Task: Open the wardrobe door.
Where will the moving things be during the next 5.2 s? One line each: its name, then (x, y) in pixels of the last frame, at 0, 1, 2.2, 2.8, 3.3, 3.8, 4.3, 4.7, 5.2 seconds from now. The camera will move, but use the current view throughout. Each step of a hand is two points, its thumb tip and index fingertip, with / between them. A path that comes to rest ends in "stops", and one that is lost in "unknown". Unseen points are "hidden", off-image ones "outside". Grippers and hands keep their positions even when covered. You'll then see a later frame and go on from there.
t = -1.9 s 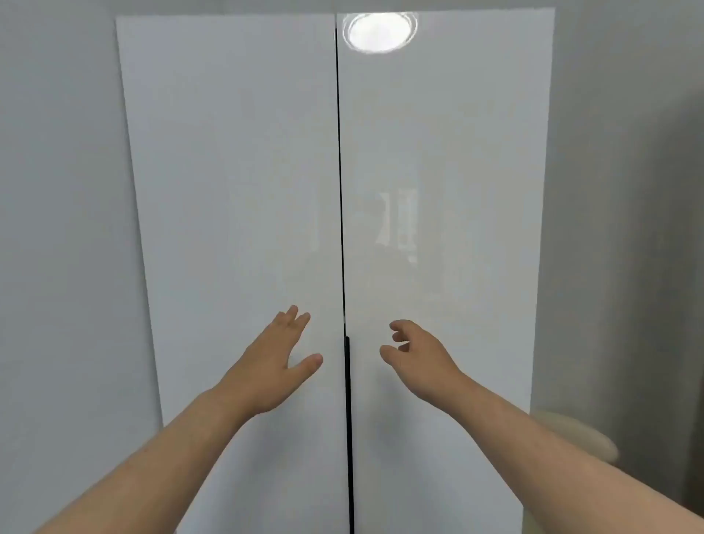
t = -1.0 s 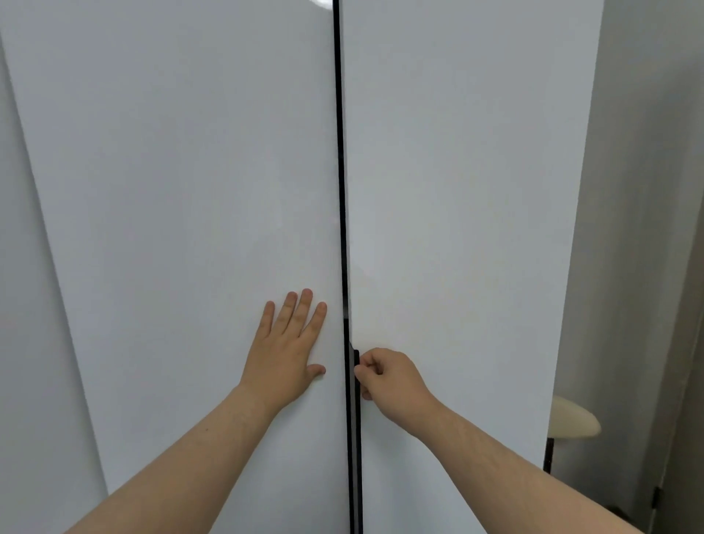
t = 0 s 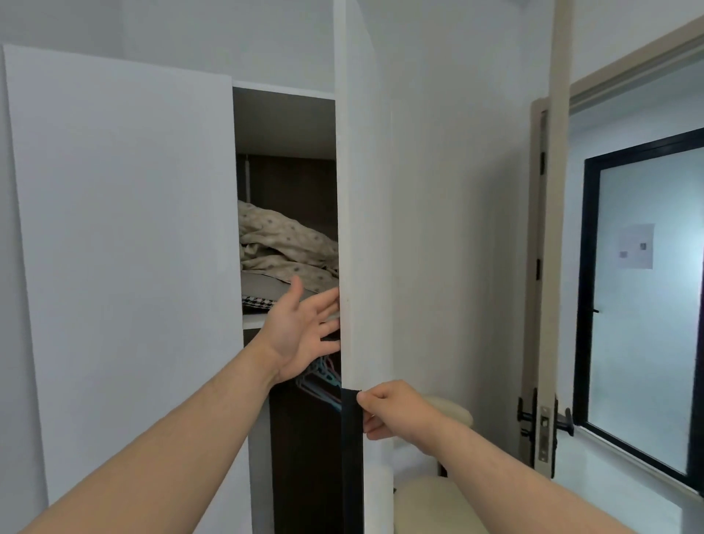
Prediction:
white wardrobe door with black handle: (367, 292) (433, 274) (387, 213) stops
plain white wardrobe door: (132, 303) (132, 303) (132, 303) (142, 263) (146, 259) (133, 260) (89, 240) (11, 242) outside
left hand: (303, 275)/(353, 293) (439, 269)/(485, 292) (234, 289)/(210, 251) (247, 306)/(226, 263) (233, 319)/(217, 266) (208, 327)/(178, 268) (145, 346)/(107, 275) (52, 361)/(12, 275) outside
right hand: (359, 393)/(351, 415) (507, 392)/(494, 411) (271, 306)/(282, 275) (263, 329)/(268, 311) (276, 334)/(282, 312) (272, 335)/(279, 313) (187, 315)/(177, 279) (73, 293)/(63, 249) outside

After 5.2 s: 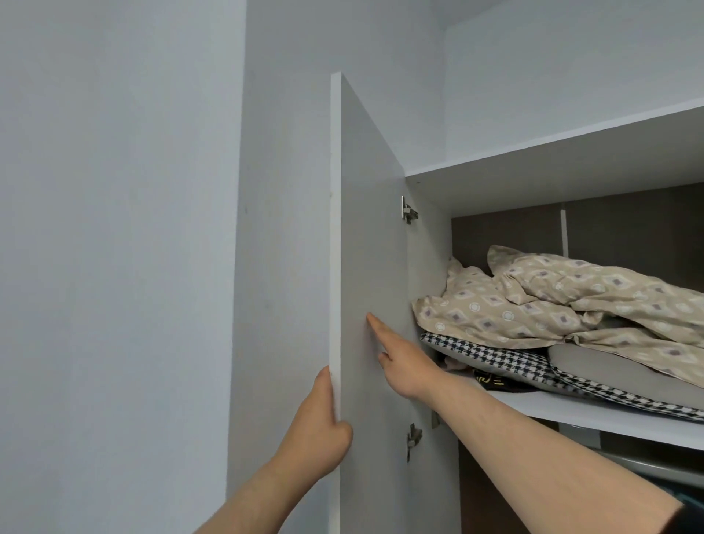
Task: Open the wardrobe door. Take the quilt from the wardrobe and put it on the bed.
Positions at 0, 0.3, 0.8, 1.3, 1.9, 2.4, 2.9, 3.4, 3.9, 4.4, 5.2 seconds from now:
beige diamond-patterned quilt: (600, 290) (600, 290) (600, 290) (600, 290) (600, 290) (600, 290) (622, 303) (619, 303) (601, 287) (608, 299) (627, 506)
left hand: (348, 421)/(357, 373) (329, 418)/(344, 374) (367, 379)/(338, 327) (486, 346)/(457, 299) (570, 293)/(550, 262) (594, 252)/(573, 238) (587, 269)/(542, 274) (556, 267)/(549, 275) (544, 242)/(532, 258) (524, 245)/(510, 264) (486, 385)/(471, 406)
right hand: (385, 355)/(371, 316) (383, 350)/(369, 313) (413, 347)/(409, 311) (570, 349)/(570, 307) (629, 316)/(638, 286) (697, 281)/outside (693, 303)/outside (699, 297)/outside outside outside outside

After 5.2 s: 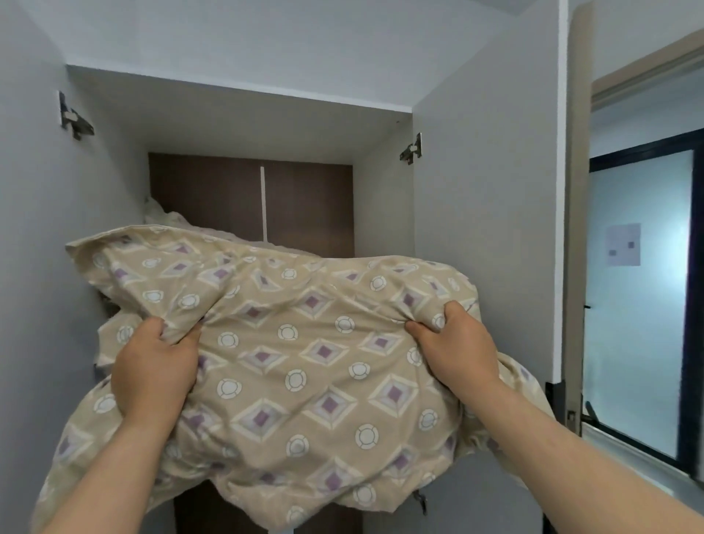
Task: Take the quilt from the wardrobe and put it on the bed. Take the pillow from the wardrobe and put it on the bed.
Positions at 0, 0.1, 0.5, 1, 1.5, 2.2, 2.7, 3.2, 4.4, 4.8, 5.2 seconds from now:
beige diamond-patterned quilt: (303, 374) (305, 404) outside hidden hidden hidden hidden hidden hidden hidden hidden
left hand: (197, 320)/(181, 345) (204, 348)/(189, 371) (347, 450)/(332, 463) unknown
right hand: (408, 316)/(440, 327) (425, 345)/(460, 359) outside unknown

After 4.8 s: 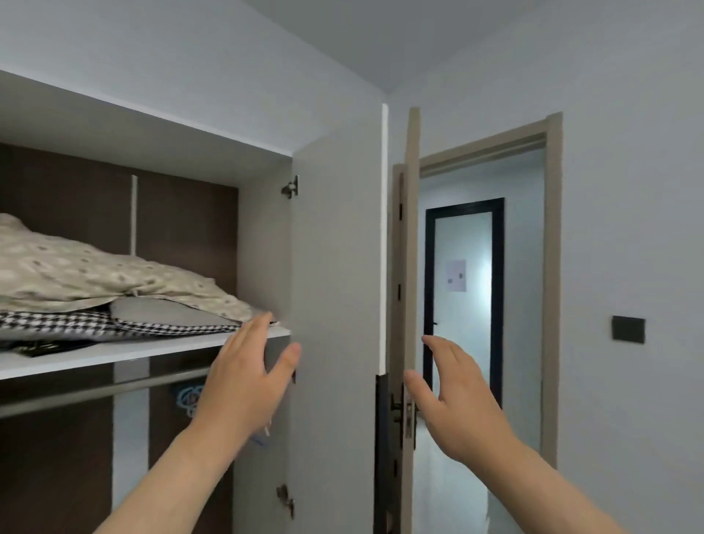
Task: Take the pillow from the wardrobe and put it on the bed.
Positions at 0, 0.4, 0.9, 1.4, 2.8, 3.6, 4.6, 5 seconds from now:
beige diamond-patterned pillow: (93, 281) (93, 281) (93, 281) (93, 281) (143, 271) (164, 362) outside outside
left hand: (295, 340)/(270, 307) (148, 320)/(125, 295) (118, 280)/(86, 261) (91, 246)/(53, 236) (76, 225)/(44, 236) (78, 332)/(42, 351) outside outside
right hand: (409, 365)/(423, 325) (249, 338)/(266, 310) (201, 296)/(215, 281) (182, 272)/(196, 266) (208, 258)/(222, 263) (255, 339)/(274, 349) outside unknown

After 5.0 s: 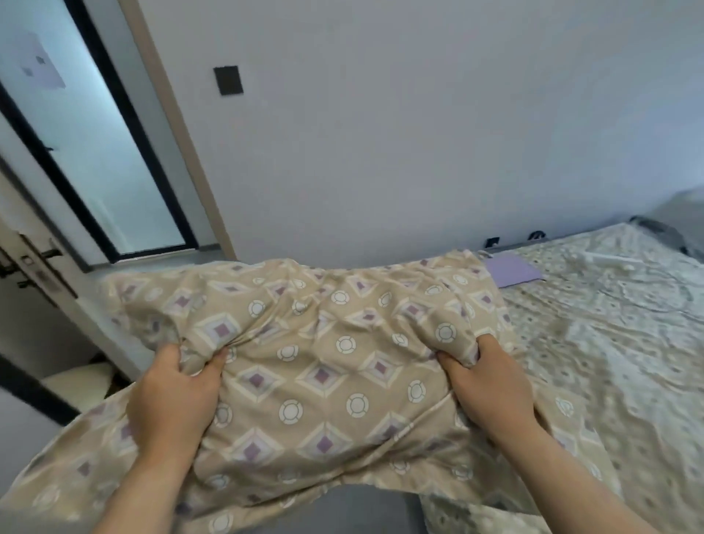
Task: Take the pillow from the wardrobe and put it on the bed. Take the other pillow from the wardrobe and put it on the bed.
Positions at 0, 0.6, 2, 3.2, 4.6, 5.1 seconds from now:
beige diamond-patterned pillow: (324, 380) (545, 408) (670, 432) (660, 434) hidden hidden
left hand: (221, 345)/(194, 370) (477, 320)/(455, 323) (641, 359)/(624, 356) (633, 367)/(604, 342) outside unknown
right hand: (442, 344)/(468, 358) outside outside outside unknown

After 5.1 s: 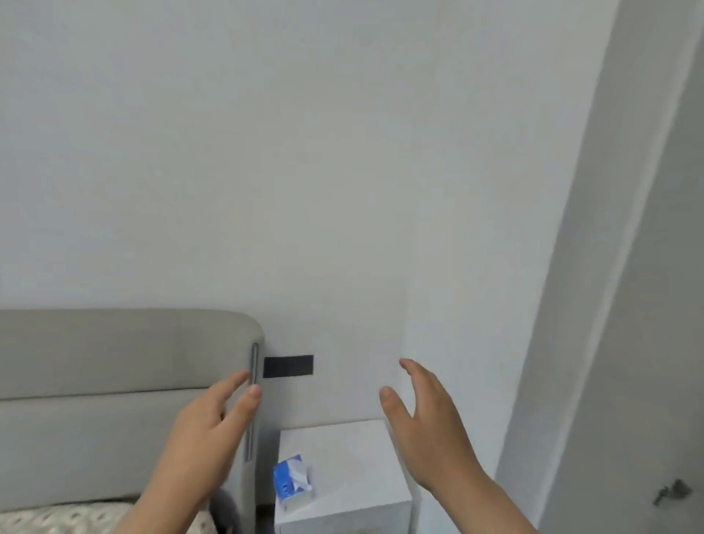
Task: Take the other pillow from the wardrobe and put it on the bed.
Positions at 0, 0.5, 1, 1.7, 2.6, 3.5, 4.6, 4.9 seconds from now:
left hand: (255, 393)/(257, 363) (484, 313)/(493, 301) outside outside outside outside outside outside
right hand: (388, 384)/(400, 351) (613, 379)/(651, 362) outside unknown

